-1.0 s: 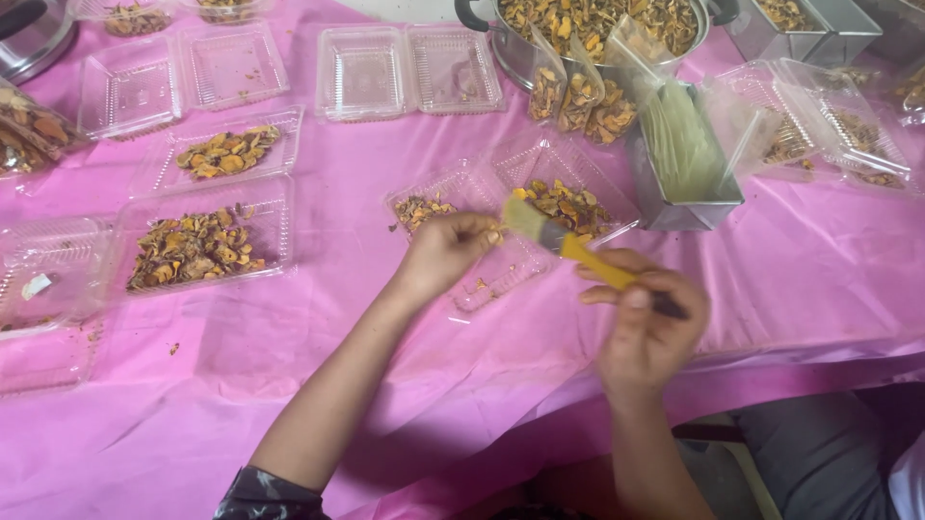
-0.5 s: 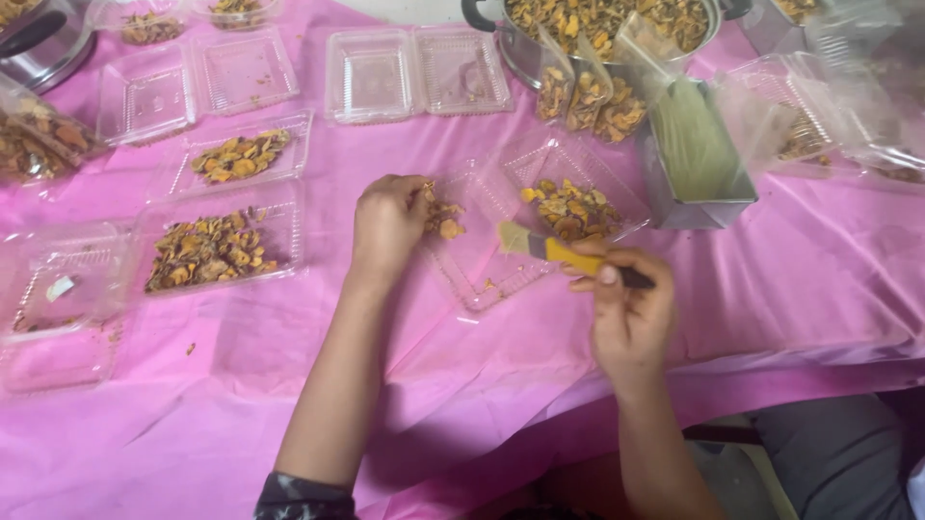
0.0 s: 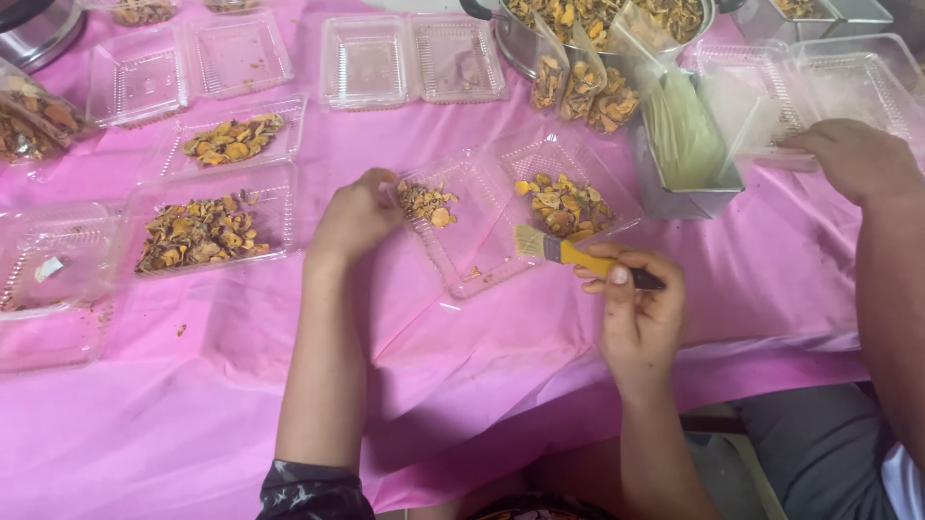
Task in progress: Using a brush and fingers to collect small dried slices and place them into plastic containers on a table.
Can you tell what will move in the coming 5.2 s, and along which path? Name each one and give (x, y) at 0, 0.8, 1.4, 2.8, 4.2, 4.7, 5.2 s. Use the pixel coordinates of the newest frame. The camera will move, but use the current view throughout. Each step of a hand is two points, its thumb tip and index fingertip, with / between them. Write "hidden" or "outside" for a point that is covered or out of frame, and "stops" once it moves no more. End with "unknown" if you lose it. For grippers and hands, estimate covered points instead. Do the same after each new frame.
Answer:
yellow-handled brush: (582, 256) (587, 252) (557, 258) (632, 269) (645, 263) (534, 242) (544, 246)
left hand: (411, 212)/(398, 182) (473, 271)/(471, 269) (478, 204)/(487, 200) (504, 259)/(494, 256) (432, 182)/(433, 174) (401, 183)/(394, 165) (419, 177)/(408, 180)
right hand: (621, 270)/(625, 260) (631, 253)/(633, 243) (616, 291)/(621, 279) (688, 283)/(693, 273) (705, 286)/(710, 275) (554, 299)/(538, 280) (753, 134)/(764, 127)

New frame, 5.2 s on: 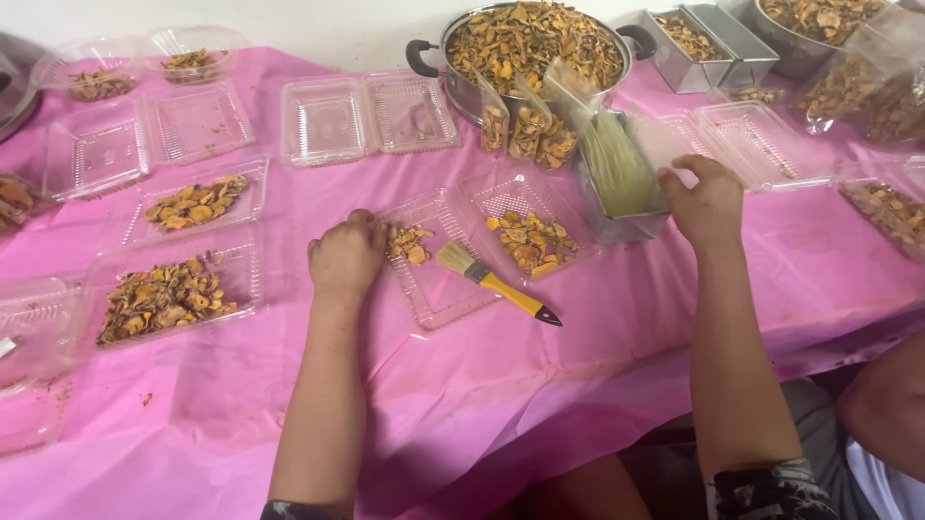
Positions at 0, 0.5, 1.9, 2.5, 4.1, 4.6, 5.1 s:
clear plastic zip bag: (663, 146) (674, 136) (395, 239) (373, 229) (436, 190) (503, 207) (552, 220)
left hand: (377, 226)/(367, 228) (365, 222)/(343, 202) (337, 160)/(399, 151) (386, 204)/(420, 165) (410, 192)/(432, 165) (320, 112)/(312, 99) (328, 117)/(326, 113)
right hand: (672, 164)/(681, 157) (698, 142)/(693, 146) (400, 184)/(372, 156) (414, 185)/(403, 183) (438, 210)/(435, 195) unknown

